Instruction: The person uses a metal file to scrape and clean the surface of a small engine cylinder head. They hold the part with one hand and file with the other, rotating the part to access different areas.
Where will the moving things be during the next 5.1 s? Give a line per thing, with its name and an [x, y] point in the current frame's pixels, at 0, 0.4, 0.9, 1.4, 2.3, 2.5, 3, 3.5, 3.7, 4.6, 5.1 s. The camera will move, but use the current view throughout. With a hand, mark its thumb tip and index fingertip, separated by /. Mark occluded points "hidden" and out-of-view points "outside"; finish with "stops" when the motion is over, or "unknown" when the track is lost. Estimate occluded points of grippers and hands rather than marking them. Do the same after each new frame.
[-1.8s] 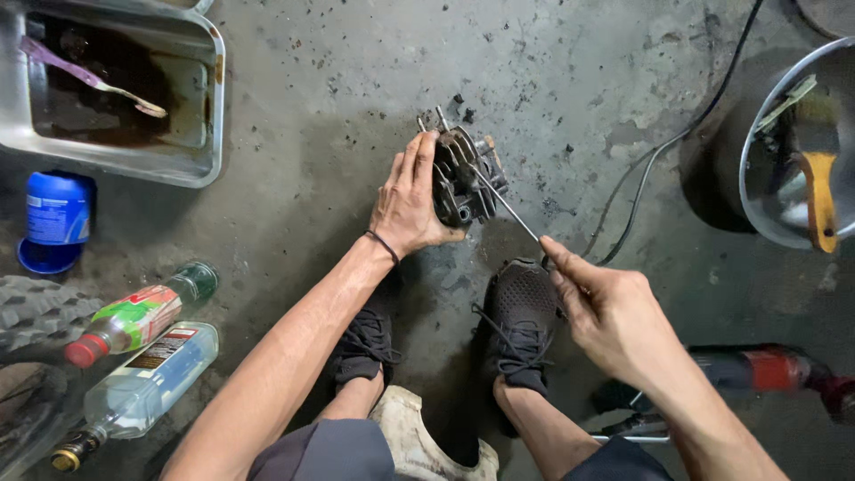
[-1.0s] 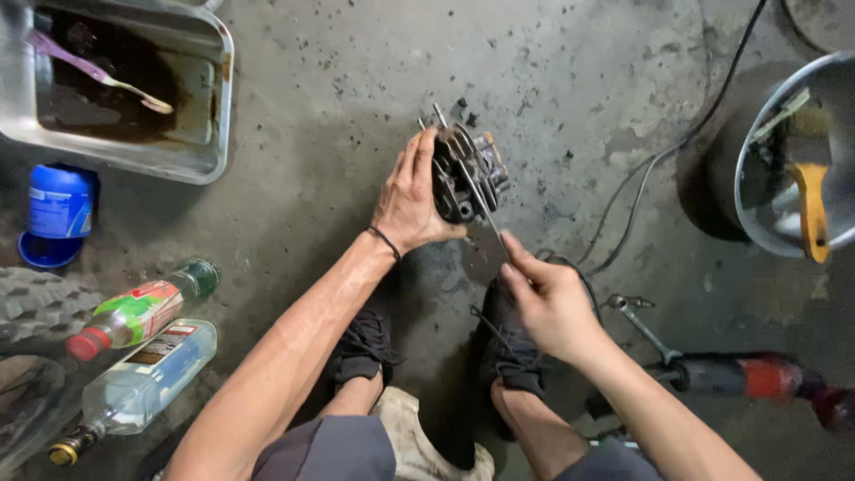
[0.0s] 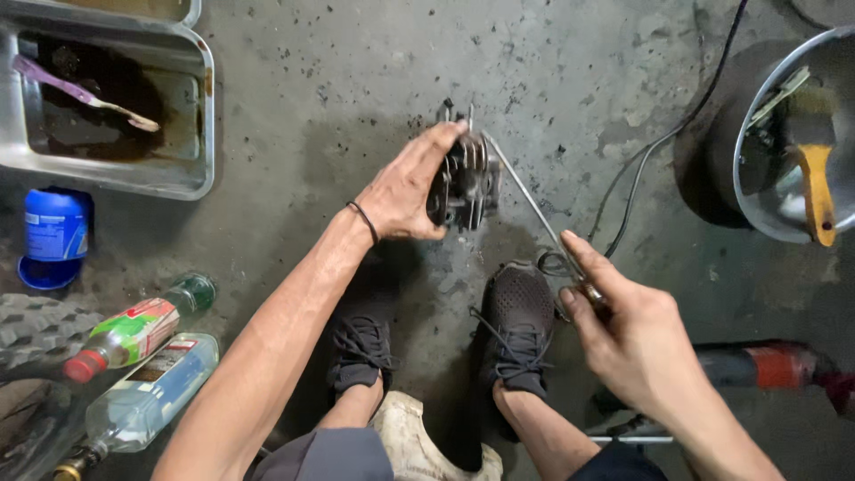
finned metal engine cylinder head: [464, 180] [470, 185] [465, 171] [474, 182] [445, 161] [447, 159] [444, 159] [442, 152] [445, 162] stops
long thin metal file with yellow handle: [550, 234] [529, 227] [533, 234] [543, 238] [520, 246] [517, 252] [512, 239] [503, 204] [490, 215] [498, 218] [491, 212]
left hand: [445, 230]/[460, 123] [468, 242]/[459, 127] [474, 234]/[441, 120] [466, 156]/[441, 123] [448, 209]/[451, 121] [444, 199]/[447, 115] [454, 188]/[431, 105] [441, 203]/[418, 110] [438, 209]/[422, 110] [434, 212]/[423, 121] [437, 212]/[426, 122]
right hand: [569, 298]/[564, 236] [558, 309]/[544, 242] [556, 304]/[544, 247] [566, 305]/[557, 252] [550, 300]/[537, 256] [545, 307]/[532, 262] [539, 291]/[526, 247] [523, 260]/[508, 222] [512, 270]/[500, 231] [516, 278]/[508, 230] [506, 269]/[499, 221]

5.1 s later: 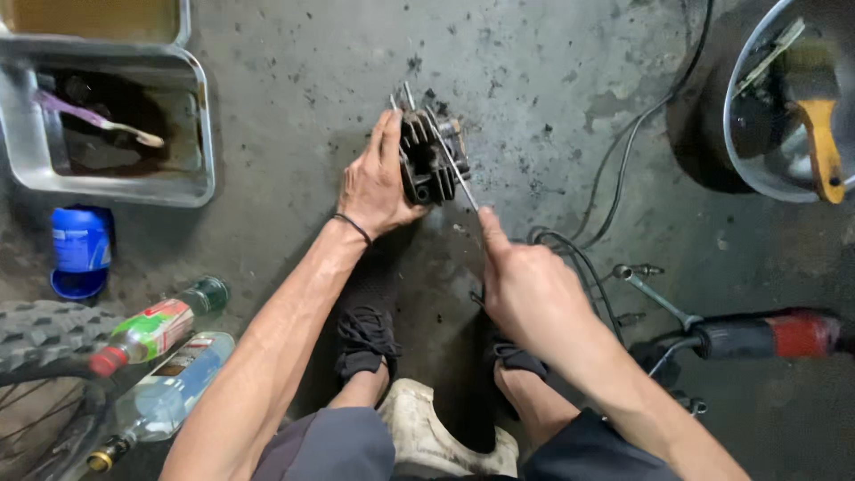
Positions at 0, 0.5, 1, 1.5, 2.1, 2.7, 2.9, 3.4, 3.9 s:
finned metal engine cylinder head: [432, 156] [437, 163] [437, 169] [461, 185] [458, 180] [456, 179] [445, 182] [448, 175] [444, 152]
long thin metal file with yellow handle: [470, 198] [473, 216] [451, 176] [492, 228] [483, 249] [504, 229] [556, 202] [504, 210] [469, 196]
left hand: [428, 205]/[407, 117] [429, 207]/[406, 120] [434, 208]/[417, 128] [461, 233]/[429, 144] [456, 228]/[423, 149] [435, 224]/[440, 132] [422, 222]/[436, 124] [430, 213]/[431, 126] [446, 207]/[404, 134]
right hand: [487, 252]/[481, 207] [499, 274]/[483, 232] [480, 231]/[472, 186] [521, 288]/[506, 238] [487, 273]/[478, 241] [517, 260]/[510, 227] [570, 255]/[566, 210] [532, 261]/[515, 217] [488, 252]/[476, 213]

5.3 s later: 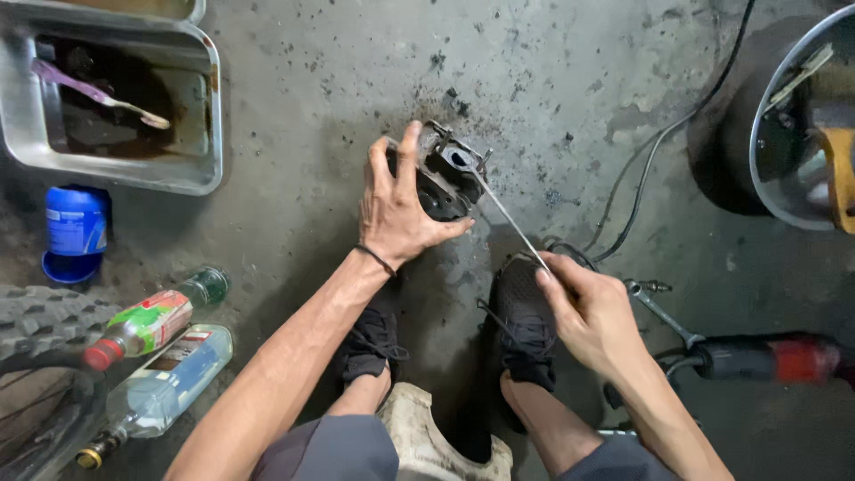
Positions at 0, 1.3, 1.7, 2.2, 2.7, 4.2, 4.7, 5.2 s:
long thin metal file with yellow handle: [532, 249] [500, 239] [509, 239] [507, 200] [511, 208] [534, 191] [533, 206] [536, 213]
small black oval gasket: [457, 156] [471, 159] [469, 147] [467, 149] [466, 149] [492, 135] stops
left hand: [466, 222]/[416, 121] [463, 196]/[443, 109] [461, 216]/[451, 113] [442, 223]/[442, 116] [443, 226]/[446, 119] [443, 230]/[448, 130] stops
right hand: [545, 280]/[532, 260] [516, 275]/[510, 234] [524, 288]/[520, 247] [524, 241]/[510, 206] [523, 238]/[513, 210] [539, 221]/[521, 203] [549, 231]/[532, 204] [547, 235]/[530, 219]

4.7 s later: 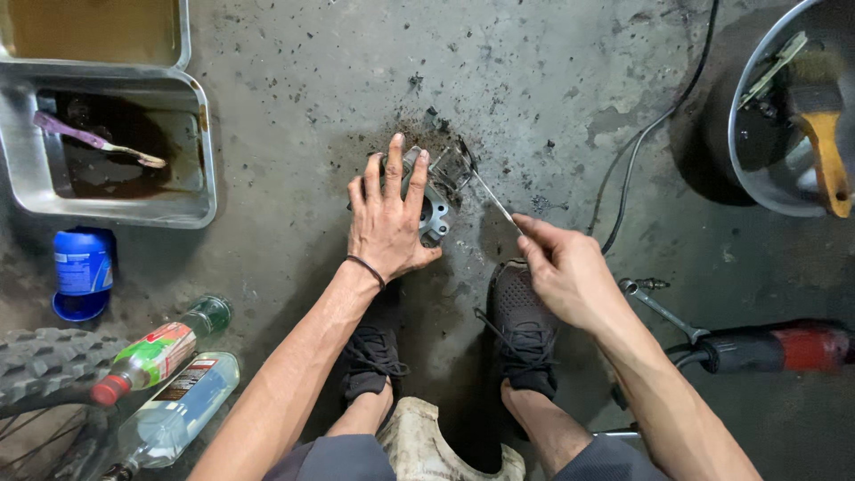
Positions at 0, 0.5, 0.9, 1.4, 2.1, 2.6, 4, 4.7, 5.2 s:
finned metal engine cylinder head: [425, 198] [425, 200] [426, 199] [400, 193] [407, 189] [426, 172] [414, 175] [418, 168] [415, 166]
long thin metal file with yellow handle: [510, 219] [514, 225] [514, 237] [528, 237] [520, 256] [499, 256] [482, 257] [483, 245] [483, 255]
small black oval gasket: [466, 154] [467, 156] [471, 157] [473, 170] [507, 59] stops
left hand: [430, 247]/[424, 155] [429, 247]/[424, 155] [435, 252]/[426, 156] [467, 185]/[465, 155] [440, 221]/[377, 154] [441, 224]/[398, 103] [447, 221]/[403, 116] [455, 203]/[384, 107] [456, 204]/[381, 111]
right hand: [527, 243]/[510, 217] [527, 246]/[510, 231] [529, 256]/[518, 244] [544, 258]/[528, 247] [535, 291]/[522, 261] [531, 305]/[518, 275] [507, 310]/[492, 269] [495, 287]/[487, 245] [498, 297]/[488, 255]

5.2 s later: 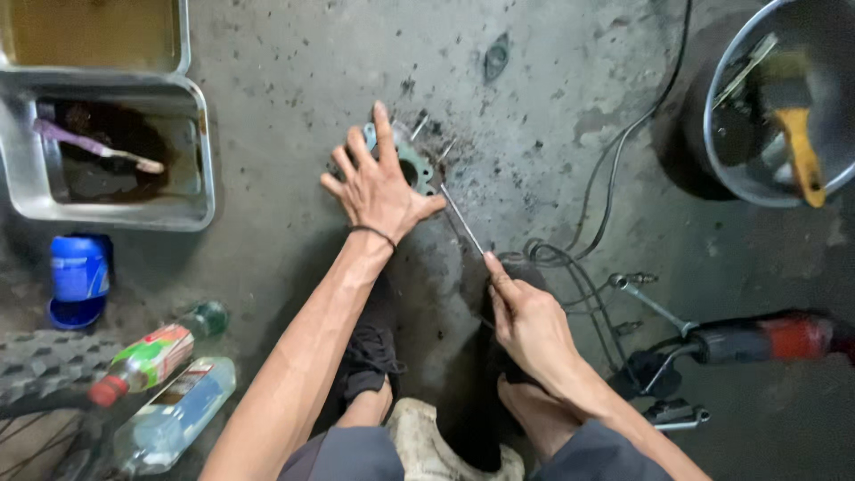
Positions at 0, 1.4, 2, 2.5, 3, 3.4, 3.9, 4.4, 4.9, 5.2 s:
finned metal engine cylinder head: [409, 160] [410, 167] [413, 173] [410, 190] [416, 147] [419, 174] stops
long thin metal file with yellow handle: [477, 244] [458, 202] [492, 235] [483, 241] [470, 208] [502, 260] [490, 253] [492, 239] [485, 243] [487, 247]
left hand: [449, 197]/[375, 107] [445, 212]/[379, 112] [446, 215]/[386, 116] [409, 210]/[401, 144] [412, 186]/[416, 107] [408, 219]/[418, 151] [449, 211]/[411, 142] [440, 201]/[408, 143] stops
right hand: [492, 285]/[481, 244] [485, 249]/[469, 215] [511, 281]/[501, 241] [500, 283]/[492, 250] [474, 244]/[475, 211] [521, 297]/[507, 262] [517, 300]/[502, 256] [521, 296]/[498, 256] [508, 287]/[497, 248] [514, 287]/[502, 251]

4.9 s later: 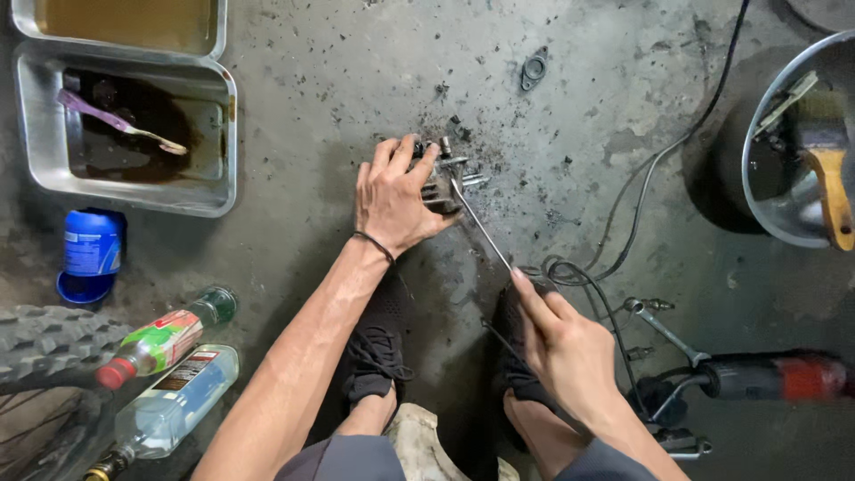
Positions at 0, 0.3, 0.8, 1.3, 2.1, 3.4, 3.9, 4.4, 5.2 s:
finned metal engine cylinder head: [437, 180] [436, 183] [439, 199] [418, 185] [418, 190] [439, 177] [425, 181] [441, 177] [462, 185]
long thin metal file with yellow handle: [504, 259] [505, 263] [528, 265] [492, 275] [459, 239] [480, 209] [460, 235] [525, 251] [531, 251]
left hand: [466, 213]/[436, 146] [467, 214]/[436, 146] [414, 221]/[456, 158] [447, 232]/[369, 150] [437, 229]/[382, 150] [445, 223]/[399, 138] [441, 240]/[393, 137] [417, 198]/[437, 131] [466, 214]/[467, 144]
right hand: [523, 306]/[516, 265] [529, 307]/[520, 269] [541, 311]/[538, 277] [517, 322]/[505, 285] [509, 299]/[473, 238] [520, 290]/[492, 227] [489, 291]/[473, 241] [532, 282]/[529, 245] [546, 277]/[528, 246]

